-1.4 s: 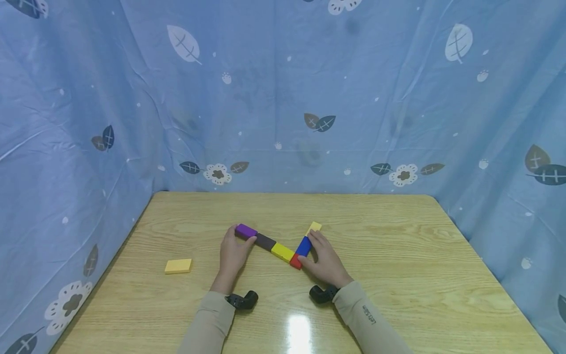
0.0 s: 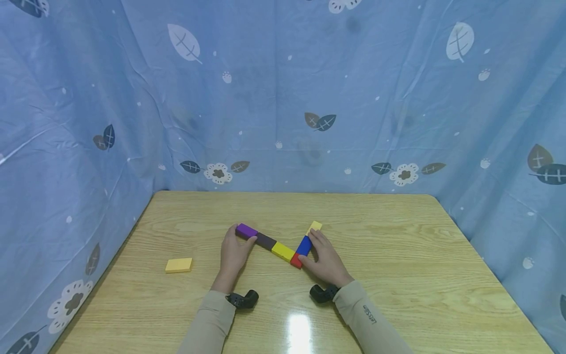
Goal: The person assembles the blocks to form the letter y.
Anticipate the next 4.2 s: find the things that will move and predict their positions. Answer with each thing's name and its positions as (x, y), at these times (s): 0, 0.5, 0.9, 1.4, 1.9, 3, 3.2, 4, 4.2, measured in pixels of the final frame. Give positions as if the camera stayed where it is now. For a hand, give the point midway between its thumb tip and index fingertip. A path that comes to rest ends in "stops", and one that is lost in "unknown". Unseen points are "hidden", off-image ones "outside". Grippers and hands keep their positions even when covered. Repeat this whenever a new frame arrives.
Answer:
purple rectangular block: (246, 231) (246, 231) (245, 231) (245, 231) (244, 231) (258, 240) (262, 246) (282, 278) (284, 282)

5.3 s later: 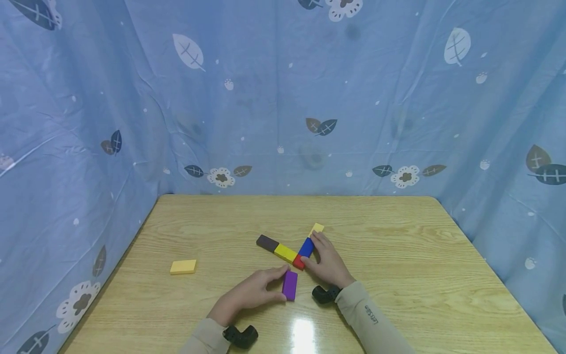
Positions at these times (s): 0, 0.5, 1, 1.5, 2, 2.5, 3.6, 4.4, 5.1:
light orange rectangular block: (183, 266) (183, 266) (183, 266) (183, 266) (183, 266) (183, 266) (183, 265) (186, 264) (189, 257)
left hand: (290, 282) (290, 279) (289, 276) (290, 276) (283, 275) (237, 258) (180, 264) (184, 265) (188, 259)
right hand: (308, 248) (308, 247) (308, 248) (308, 248) (303, 258) (301, 261) (300, 262) unknown

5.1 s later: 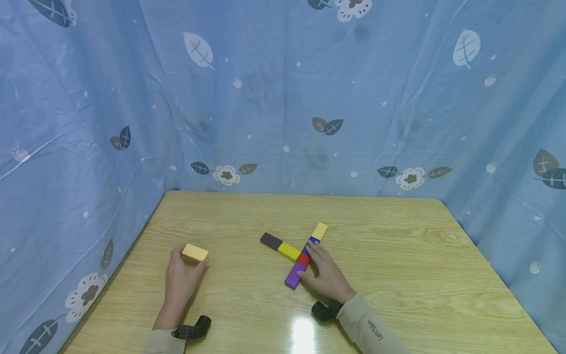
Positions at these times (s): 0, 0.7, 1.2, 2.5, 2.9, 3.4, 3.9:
light orange rectangular block: (195, 253) (228, 259) (247, 267) (278, 299) stops
left hand: (193, 255) (229, 262) (248, 269) (282, 298) stops

